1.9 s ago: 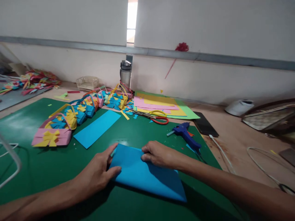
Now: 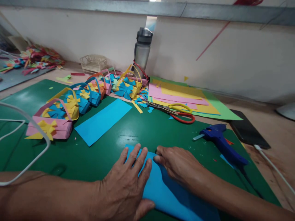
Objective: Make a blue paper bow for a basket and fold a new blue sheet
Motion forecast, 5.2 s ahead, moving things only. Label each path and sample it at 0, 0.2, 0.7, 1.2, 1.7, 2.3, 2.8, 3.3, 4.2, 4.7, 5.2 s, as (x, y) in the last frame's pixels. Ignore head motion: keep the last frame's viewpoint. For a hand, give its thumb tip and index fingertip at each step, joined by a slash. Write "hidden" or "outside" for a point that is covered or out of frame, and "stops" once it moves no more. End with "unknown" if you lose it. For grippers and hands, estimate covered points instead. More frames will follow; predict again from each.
large blue paper sheet: (162, 184) (163, 183) (162, 183) (161, 183) (164, 186) (162, 186) (163, 186) (163, 185) (163, 185) (159, 182) (158, 178)
left hand: (156, 205)/(153, 163) (157, 205)/(153, 161) (157, 206)/(151, 161) (157, 206)/(151, 161) (151, 212)/(151, 164) (152, 215)/(151, 165) (151, 214)/(150, 166) (151, 211)/(151, 167) outside/(156, 169) outside/(156, 166) (112, 192)/(116, 161)
right hand: (157, 155)/(162, 163) (157, 155)/(162, 162) (156, 155)/(162, 162) (156, 155)/(162, 161) (163, 159)/(167, 164) (171, 170)/(175, 170) (173, 164)/(180, 175) (172, 163)/(177, 172) (172, 161)/(176, 168) (156, 191)/(155, 167) (150, 194)/(153, 166)

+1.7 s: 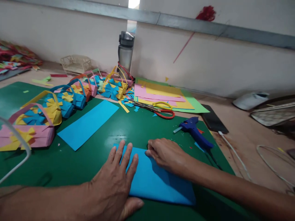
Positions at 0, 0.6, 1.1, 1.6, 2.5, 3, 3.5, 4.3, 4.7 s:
large blue paper sheet: (150, 175) (148, 175) (149, 175) (149, 175) (149, 175) (145, 172) (144, 169) (144, 173) (144, 172)
left hand: (139, 201)/(138, 158) (140, 203)/(138, 159) (139, 202)/(138, 160) (139, 199)/(138, 161) (140, 210)/(143, 162) (145, 212)/(142, 159) (100, 190)/(104, 160) outside/(146, 189) outside/(121, 185)
right hand: (148, 151)/(152, 156) (156, 160)/(159, 160) (156, 155)/(162, 163) (156, 154)/(160, 161) (156, 152)/(160, 158) (143, 181)/(142, 160) (138, 185)/(140, 159) (145, 184)/(141, 167) (144, 185)/(142, 165)

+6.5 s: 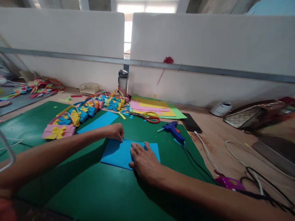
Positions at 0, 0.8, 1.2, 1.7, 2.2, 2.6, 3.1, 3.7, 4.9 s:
large blue paper sheet: (131, 154) (127, 153) (129, 153) (126, 151) stops
left hand: (126, 136)/(125, 134) (127, 161)/(133, 149) (128, 162)/(134, 149) (118, 154)/(131, 143) (123, 156)/(132, 149) (124, 165)/(136, 160) (127, 178)/(139, 166) (120, 182)/(133, 169) (131, 175)/(133, 163)
right hand: (128, 163)/(129, 150) (138, 161)/(138, 149) (151, 161)/(149, 152) (118, 184)/(121, 163) (132, 185)/(134, 168) (154, 185)/(151, 173) (142, 184)/(140, 167) (144, 180)/(142, 171) (157, 174)/(151, 168)

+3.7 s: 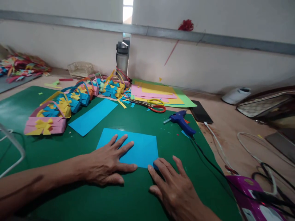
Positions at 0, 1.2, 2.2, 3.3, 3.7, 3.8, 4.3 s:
large blue paper sheet: (128, 148) (127, 148) (134, 148) (132, 155) stops
left hand: (123, 183)/(137, 168) (134, 174)/(136, 160) (135, 168)/(133, 171) (121, 182)/(129, 176) (124, 194)/(134, 178) (124, 196)/(135, 177) (127, 210)/(142, 179)
right hand: (150, 182)/(147, 169) (166, 176)/(158, 166) (161, 174)/(153, 172) (153, 184)/(143, 177) (150, 185)/(137, 176) (150, 186)/(137, 176) (168, 190)/(155, 180)

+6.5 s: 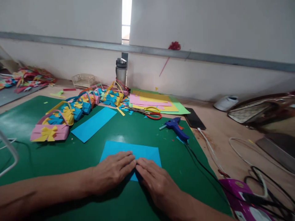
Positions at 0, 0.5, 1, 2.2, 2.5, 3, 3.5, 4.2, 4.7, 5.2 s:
left hand: (122, 171)/(133, 165) (123, 169)/(128, 147) (114, 168)/(117, 144) (133, 166)/(130, 142) (133, 167)/(130, 142) (133, 165)/(129, 141) (126, 138)/(119, 146) (112, 139)/(99, 145) (121, 152)/(124, 146) (114, 160)/(116, 141)
right hand: (145, 175)/(137, 169) (140, 170)/(138, 150) (146, 173)/(148, 150) (133, 146)/(139, 150) (144, 146)/(151, 150) (155, 145)/(161, 149) (138, 159)/(141, 158) (136, 156)/(142, 156) (137, 155)/(136, 157) (143, 164)/(144, 145)

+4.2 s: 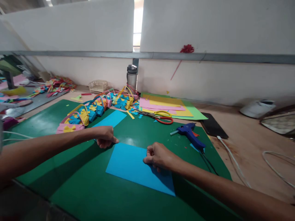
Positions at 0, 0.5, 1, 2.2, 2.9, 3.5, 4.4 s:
large blue paper sheet: (140, 167) (142, 167) (139, 165) (143, 168) (142, 167) (142, 168) (135, 143)
left hand: (121, 142)/(109, 147) (130, 155)/(132, 150) (123, 163)/(125, 144) (132, 185)/(137, 176) (131, 184)/(137, 177) (129, 184)/(138, 176) (132, 188)/(139, 173)
right hand: (145, 161)/(150, 161) (146, 160)/(144, 162) (151, 171)/(153, 151) (158, 159)/(159, 158) (159, 163)/(151, 157) (159, 162)/(155, 155) (162, 139)/(158, 140)

